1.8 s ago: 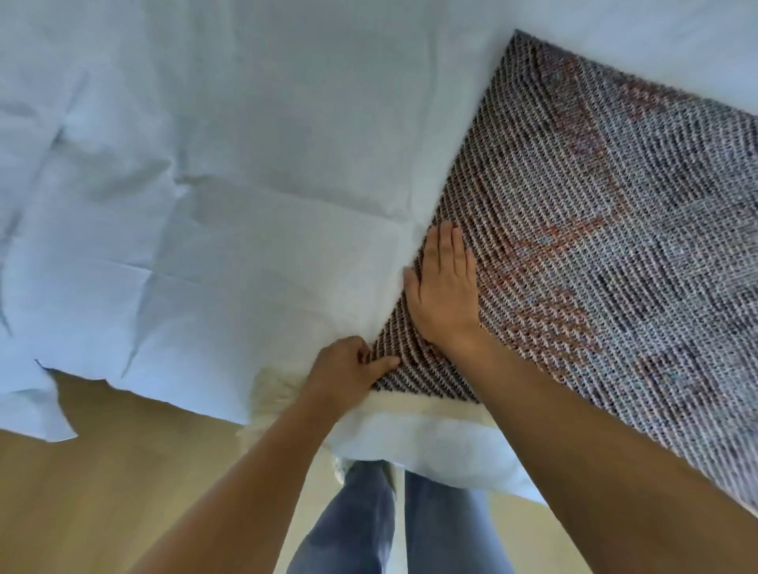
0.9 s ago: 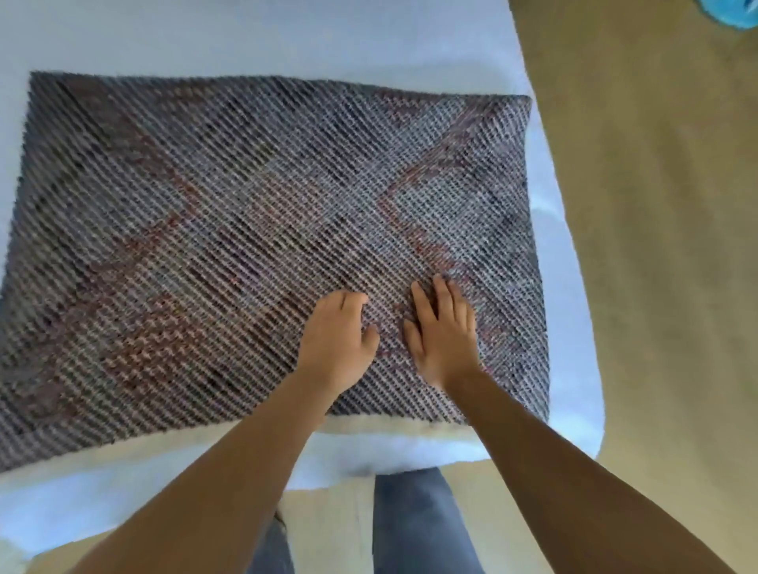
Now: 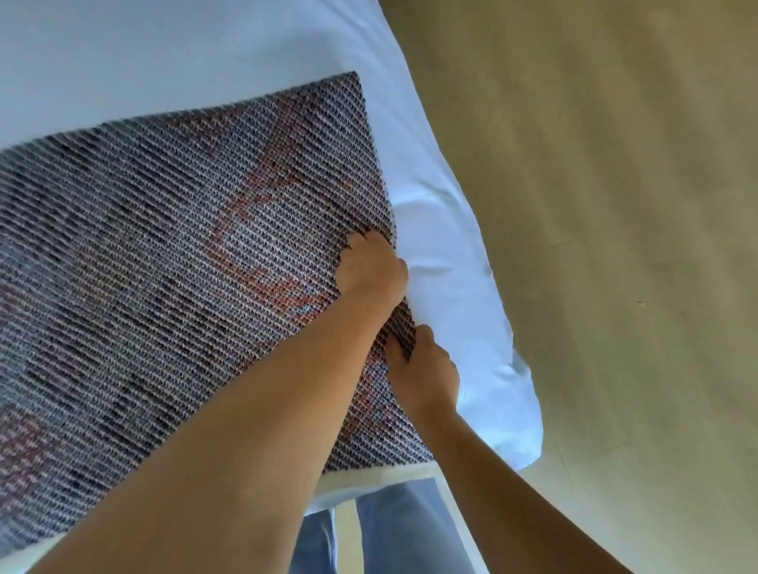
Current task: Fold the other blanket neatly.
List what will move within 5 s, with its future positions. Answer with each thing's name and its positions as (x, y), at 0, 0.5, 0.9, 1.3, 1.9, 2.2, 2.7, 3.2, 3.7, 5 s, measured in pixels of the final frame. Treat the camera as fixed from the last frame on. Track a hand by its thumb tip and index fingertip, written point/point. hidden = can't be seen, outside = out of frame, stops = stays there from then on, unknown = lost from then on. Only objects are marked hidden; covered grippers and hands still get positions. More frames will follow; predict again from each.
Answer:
woven patterned blanket with tassels: (166, 296) (83, 328) (77, 343) (45, 348) outside (3, 381) outside (28, 360) (60, 328) (32, 334)
left hand: (393, 254)/(369, 240) (215, 264)/(211, 248) outside outside outside outside outside outside outside outside
right hand: (393, 333)/(409, 342) (202, 378)/(216, 376) outside outside outside outside outside outside outside outside

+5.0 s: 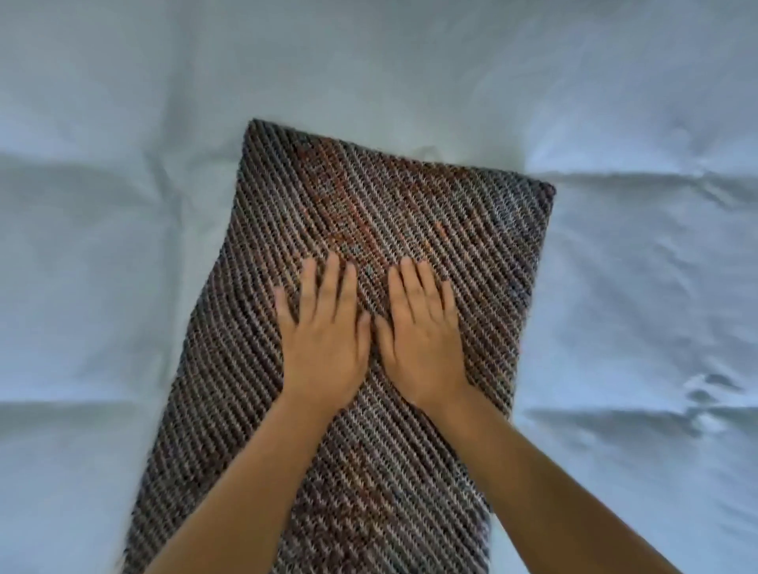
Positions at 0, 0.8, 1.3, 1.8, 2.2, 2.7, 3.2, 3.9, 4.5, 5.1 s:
woven patterned blanket with tassels: (349, 355) (349, 355) (349, 355) (349, 355) (355, 360) (344, 416) outside outside (304, 545) (317, 521)
left hand: (365, 307)/(343, 258) (334, 494)/(299, 431) (324, 552)/(326, 472) (373, 278)/(361, 216) (339, 219)/(333, 166) (276, 221)/(247, 164) outside outside (257, 522)/(221, 451) (241, 449)/(162, 388)
right hand: (380, 312)/(398, 264) (405, 459)/(438, 408) (374, 547)/(406, 491) (447, 300)/(464, 251) (452, 265)/(475, 163) (510, 272)/(523, 275) outside outside (328, 541)/(373, 475) (414, 462)/(492, 435)

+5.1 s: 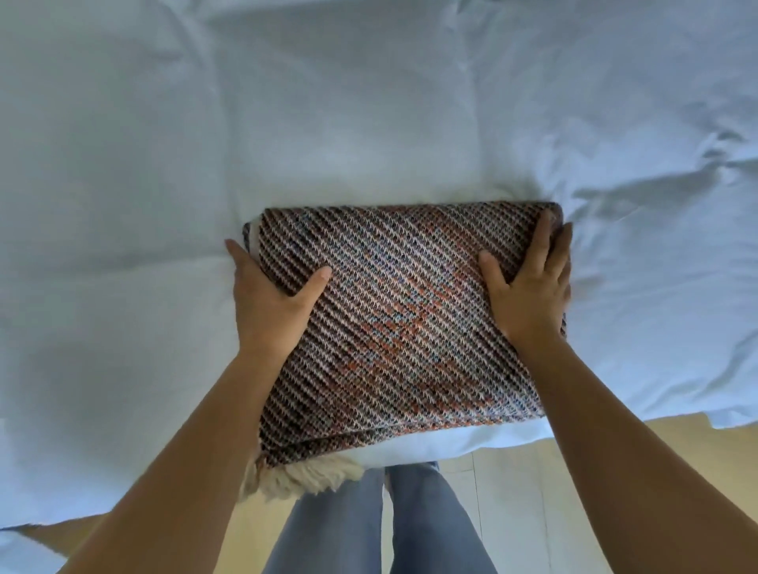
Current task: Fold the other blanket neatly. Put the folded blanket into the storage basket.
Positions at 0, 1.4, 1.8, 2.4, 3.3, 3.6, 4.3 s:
woven patterned blanket with tassels: (405, 320) outside outside outside outside outside outside
left hand: (328, 263)/(236, 236) outside outside outside outside outside outside
right hand: (480, 251)/(544, 212) outside outside outside outside outside outside

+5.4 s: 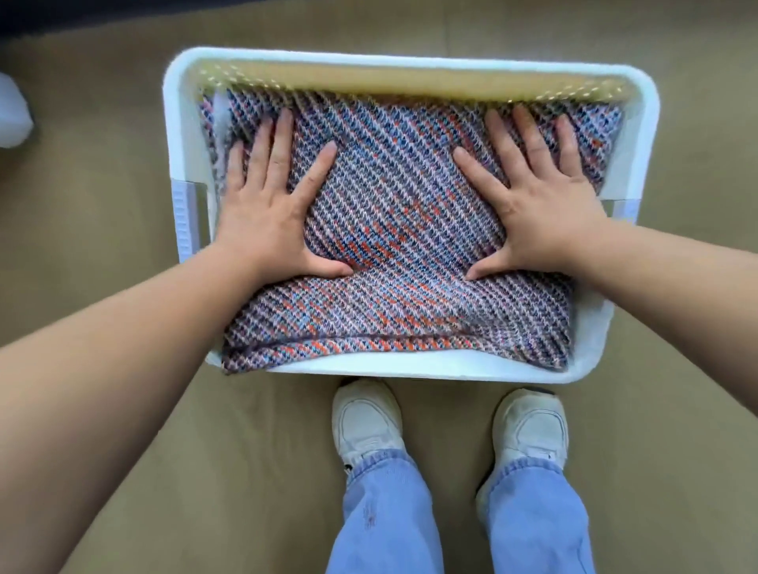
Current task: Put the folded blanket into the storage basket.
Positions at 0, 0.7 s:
woven patterned blanket with tassels: (405, 225) (414, 252)
left hand: (353, 268)/(328, 131) (350, 389)/(279, 290)
right hand: (461, 277)/(460, 138) (496, 322)/(526, 301)

